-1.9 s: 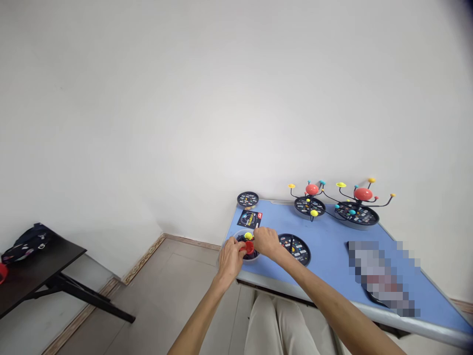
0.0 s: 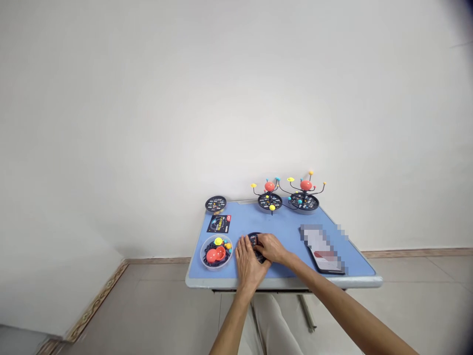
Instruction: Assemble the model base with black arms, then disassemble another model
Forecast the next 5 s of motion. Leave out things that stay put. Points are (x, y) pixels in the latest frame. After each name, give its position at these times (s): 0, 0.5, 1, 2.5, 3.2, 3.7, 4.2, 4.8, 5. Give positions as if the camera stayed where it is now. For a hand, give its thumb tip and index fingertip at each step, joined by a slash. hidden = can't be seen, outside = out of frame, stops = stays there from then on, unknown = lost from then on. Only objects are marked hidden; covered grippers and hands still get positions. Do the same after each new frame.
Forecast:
black printed round base lid: (256, 246) (255, 249) (261, 246) (258, 252) (258, 252) (263, 251) (233, 243) (221, 251) (220, 252)
clear round tub of model parts: (217, 252) (217, 252) (217, 252) (216, 255) (216, 255) (222, 253) (218, 257) (222, 262) (221, 263)
black center post: (256, 243) (257, 246) (257, 203) (223, 241) hidden hidden hidden hidden hidden
left hand: (266, 258)/(248, 236) (269, 262)/(249, 238) (272, 262)/(249, 239) (217, 265)/(196, 253) (220, 266)/(200, 250) (227, 262)/(208, 245) (201, 253)/(201, 245) (207, 255)/(207, 248) (206, 254)/(206, 245)
right hand: (256, 246)/(257, 248) (258, 245)/(259, 251) (248, 216)/(251, 220) (231, 241)/(230, 246) (247, 235)/(247, 238) (279, 241)/(277, 246) (252, 235)/(250, 239) (239, 241)/(237, 243) (236, 238)/(236, 240)

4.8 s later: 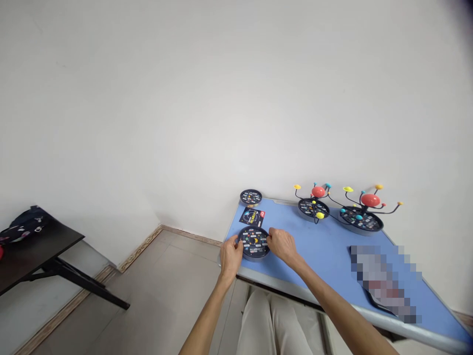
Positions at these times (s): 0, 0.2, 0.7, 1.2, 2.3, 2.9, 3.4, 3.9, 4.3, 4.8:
black printed round base lid: (253, 242) (253, 242) (254, 241) (254, 240) (254, 237) (252, 236) (260, 225) (261, 227) (260, 228) (255, 234)
red sun half shell: (247, 246) (247, 246) (247, 246) (247, 246) (247, 246) (247, 246) (258, 247) (258, 248) (255, 248) (245, 249)
left hand: (239, 241)/(239, 236) (238, 241)/(238, 233) (239, 239)/(239, 233) (238, 240)/(237, 232) (239, 241)/(237, 233) (237, 234)/(239, 228) (261, 248)/(260, 248) (254, 242)/(257, 248) (245, 244)/(254, 244) (235, 234)/(240, 234)
right hand: (273, 238)/(270, 240) (270, 234)/(269, 236) (272, 233)/(269, 235) (270, 236)/(267, 234) (269, 236)/(266, 233) (271, 230)/(267, 232) (280, 225)/(276, 229) (280, 226)/(276, 231) (279, 227)/(274, 232) (275, 230)/(271, 235)

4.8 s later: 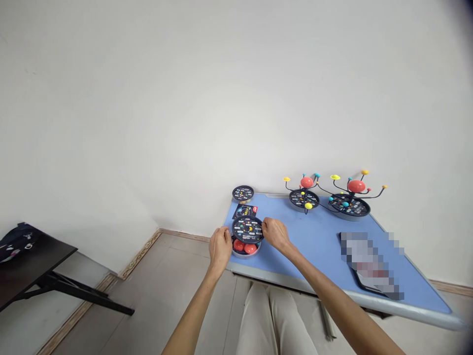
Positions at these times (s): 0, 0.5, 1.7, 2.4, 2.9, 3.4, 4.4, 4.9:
black printed round base lid: (248, 230) (245, 238) (247, 240) (250, 226) (248, 229) (249, 226) (249, 224) (246, 232)
left hand: (228, 232)/(233, 232) (230, 237)/(231, 234) (231, 233)/(231, 231) (249, 249)/(257, 241) (252, 248)/(255, 246) (254, 250)/(253, 252) (249, 242)/(255, 247) (228, 239)/(232, 238)
right hand: (267, 224)/(264, 229) (263, 231)/(260, 233) (263, 234)/(260, 233) (269, 224)/(265, 228) (266, 225)/(263, 231) (267, 224)/(263, 229) (267, 222)/(263, 228) (265, 226)/(262, 232)

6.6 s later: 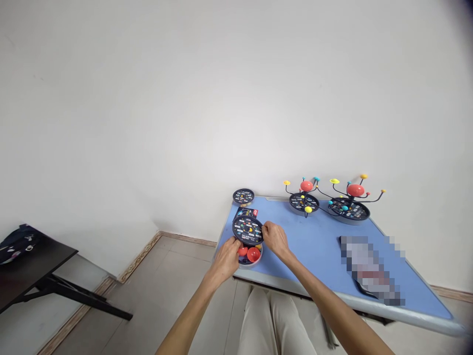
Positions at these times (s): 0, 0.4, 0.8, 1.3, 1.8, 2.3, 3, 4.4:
black printed round base lid: (248, 230) (246, 237) (245, 247) (245, 249) (245, 247) (246, 249) (253, 239) (264, 196)
clear round tub of model parts: (249, 254) (249, 254) (243, 256) (244, 256) (244, 258) (244, 260) (251, 248) (263, 202)
right hand: (266, 228)/(263, 234) (264, 232)/(261, 238) (264, 239)/(261, 241) (261, 240)/(258, 240) (261, 238)/(258, 243) (261, 238)/(259, 243) (269, 232)/(267, 235) (273, 199)/(270, 206)

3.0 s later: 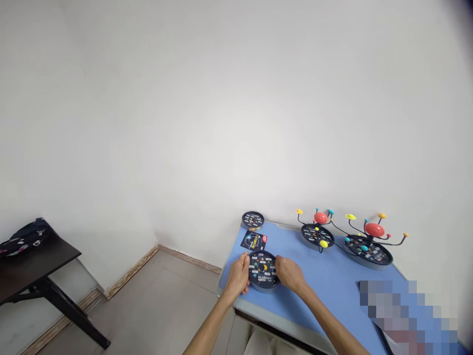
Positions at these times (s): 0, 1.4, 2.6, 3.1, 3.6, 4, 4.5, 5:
black printed round base lid: (262, 268) (275, 222) stops
clear round tub of model parts: (262, 279) (274, 229) stops
assembled solar system model: (319, 231) (319, 231) (318, 230) (316, 231) (310, 243) (302, 253) (290, 268) (290, 270)
left hand: (246, 257)/(247, 253) (249, 235)/(252, 224) (307, 233)/(305, 230) (305, 236)/(304, 233) (298, 246)/(299, 243) unknown
right hand: (281, 263)/(277, 267) (285, 227)/(281, 234) (394, 282)/(404, 297) (391, 265)/(385, 265) (393, 268)/(389, 270) (377, 265)/(371, 269) (296, 252)/(290, 242) (315, 257)/(313, 255)

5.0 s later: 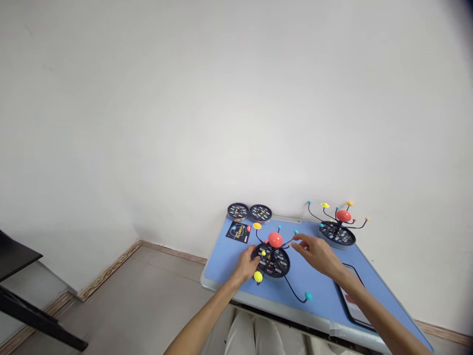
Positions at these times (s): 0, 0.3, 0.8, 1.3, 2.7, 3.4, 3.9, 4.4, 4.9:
assembled solar system model: (272, 255) (274, 256) (273, 256) (273, 256) (274, 254) (282, 237) (257, 243) (229, 258) (227, 257)
left hand: (262, 257)/(260, 248) (261, 253)/(259, 248) (264, 276)/(259, 243) (275, 286)/(259, 240) (275, 280)/(263, 241) (283, 262)/(270, 227) (255, 266)/(244, 235) (229, 279)/(217, 251) (228, 278)/(216, 251)
right hand: (294, 242)/(292, 241) (299, 263)/(301, 274) (286, 258)/(292, 273) (293, 265)/(285, 262) (288, 268)/(285, 274) (297, 255)/(290, 256) (272, 258)/(265, 262) (245, 270)/(238, 276) (274, 276)/(272, 275)

